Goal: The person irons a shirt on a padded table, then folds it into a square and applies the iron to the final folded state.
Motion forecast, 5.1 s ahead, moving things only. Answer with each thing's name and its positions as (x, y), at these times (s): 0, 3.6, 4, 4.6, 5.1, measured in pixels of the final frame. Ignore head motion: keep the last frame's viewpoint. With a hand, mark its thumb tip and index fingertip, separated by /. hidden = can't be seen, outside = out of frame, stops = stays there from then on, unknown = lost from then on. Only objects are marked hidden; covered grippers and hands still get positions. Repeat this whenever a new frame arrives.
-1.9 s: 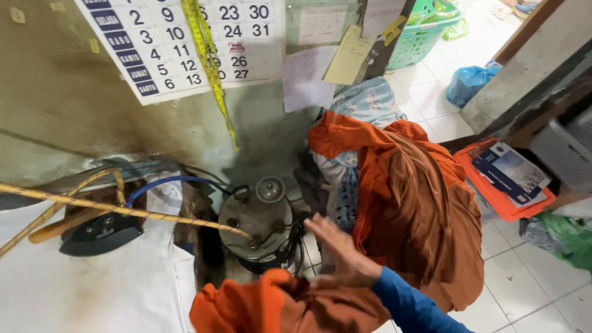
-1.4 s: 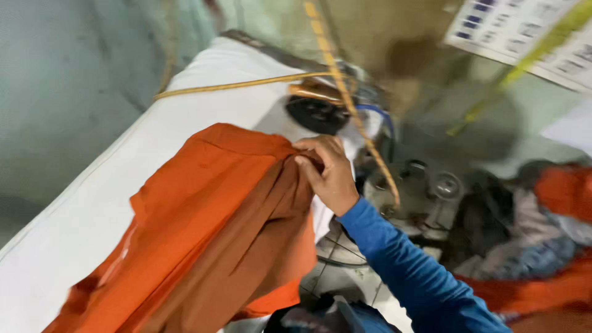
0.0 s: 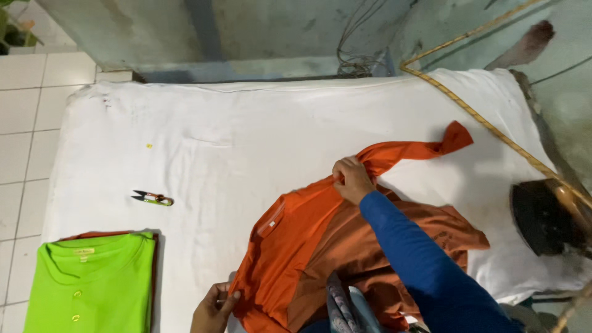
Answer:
orange and brown long-sleeved shirt: (342, 245) (372, 195) (354, 200) (349, 201) (339, 209)
left hand: (238, 297)/(235, 296) (222, 158)/(224, 133) (295, 229)/(278, 206) unknown
right hand: (339, 188)/(339, 186) (297, 263)/(294, 254) (429, 233)/(444, 216) (393, 329)/(391, 326) (463, 276)/(458, 267)

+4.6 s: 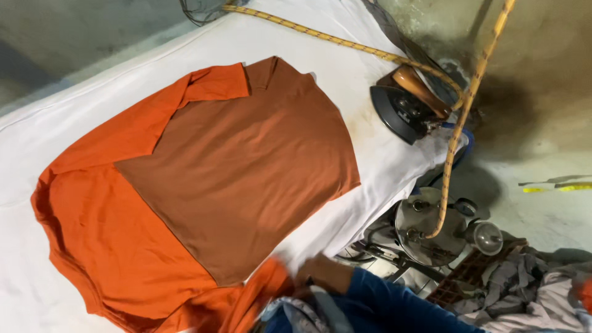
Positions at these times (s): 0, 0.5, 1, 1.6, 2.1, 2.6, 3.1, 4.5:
orange and brown long-sleeved shirt: (208, 185) (210, 196) (228, 186) (228, 186) (228, 186) (210, 184) (191, 168) (198, 166)
right hand: (295, 285)/(295, 282) (351, 198)/(344, 192) (313, 186)/(308, 163) (312, 184)/(307, 160) (314, 170)/(312, 151) (200, 85)/(200, 80) (204, 36)/(203, 37) (247, 60)/(248, 51)

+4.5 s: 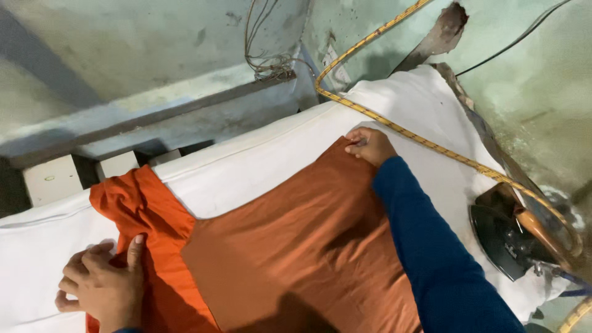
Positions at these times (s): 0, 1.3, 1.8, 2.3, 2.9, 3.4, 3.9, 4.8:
orange and brown long-sleeved shirt: (268, 259) (267, 271) (267, 271) (275, 274) (276, 289) stops
left hand: (142, 244)/(105, 258) (183, 304)/(139, 291) unknown
right hand: (347, 155)/(349, 145) (348, 180)/(346, 156) (397, 250)/(402, 224) outside/(455, 330) outside/(452, 323) (417, 273)/(430, 248) (385, 207)/(385, 181) (413, 205)/(415, 184)

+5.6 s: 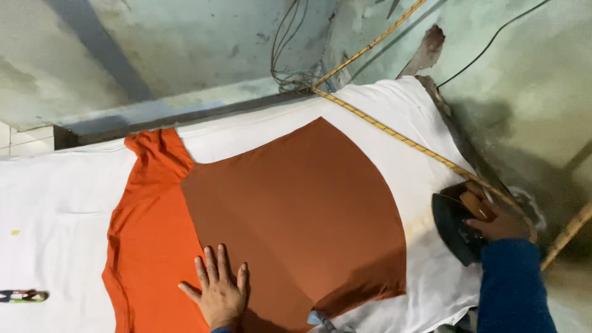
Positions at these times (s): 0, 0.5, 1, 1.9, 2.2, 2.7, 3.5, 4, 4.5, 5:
black iron with wooden handle: (464, 222) (322, 215) (333, 129) (227, 177) (143, 221) (155, 223) (343, 185) (171, 268) (177, 264) (413, 209)
right hand: (463, 230)/(490, 202) (331, 212)/(330, 193) (338, 124)/(345, 118) (237, 172)/(242, 175) (149, 217)/(148, 217) (164, 227)/(156, 223) (356, 189)/(355, 179) (178, 265)/(181, 262) (186, 264)/(181, 262) (419, 213)/(429, 220)

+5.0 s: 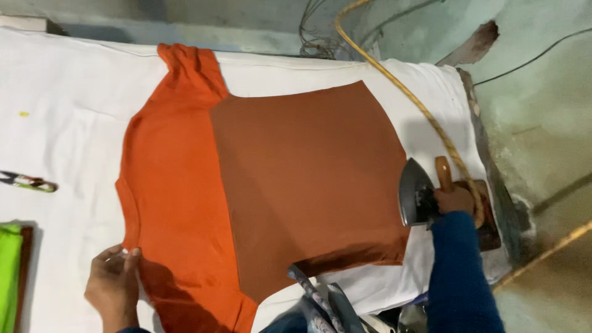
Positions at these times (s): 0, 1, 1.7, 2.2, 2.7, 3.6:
black iron with wooden handle: (426, 192) (96, 281) (156, 299) (277, 239) (437, 236) (324, 290)
left hand: (136, 256)/(122, 257) outside outside unknown
right hand: (432, 197)/(438, 205) (147, 258)/(142, 255) (200, 286)/(193, 280) (286, 247)/(277, 232) (435, 241)/(431, 228) (329, 288)/(327, 281)

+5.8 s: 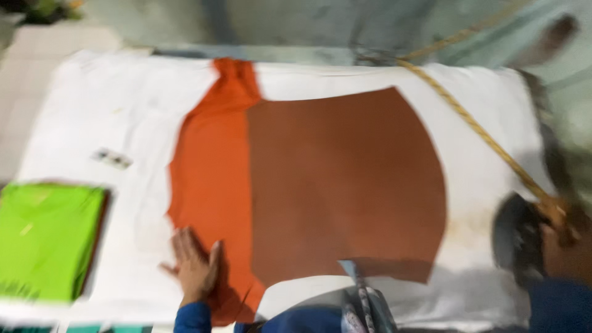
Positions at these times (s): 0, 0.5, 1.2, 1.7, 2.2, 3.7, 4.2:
orange and brown long-sleeved shirt: (296, 190) (316, 183) (305, 175) (306, 159) (284, 160) (297, 164) (302, 159)
left hand: (216, 251)/(185, 235) (232, 330)/(219, 320) (191, 261)/(187, 254) (210, 184)/(206, 184) (237, 214)/(229, 211) (233, 220)/(209, 199) (281, 191)/(278, 186)
right hand: (547, 240)/(543, 234) (427, 267)/(443, 276) (440, 235)/(451, 231) (422, 190)/(439, 178) (282, 237)/(285, 207) (372, 151)/(372, 147) (422, 185)/(421, 183)

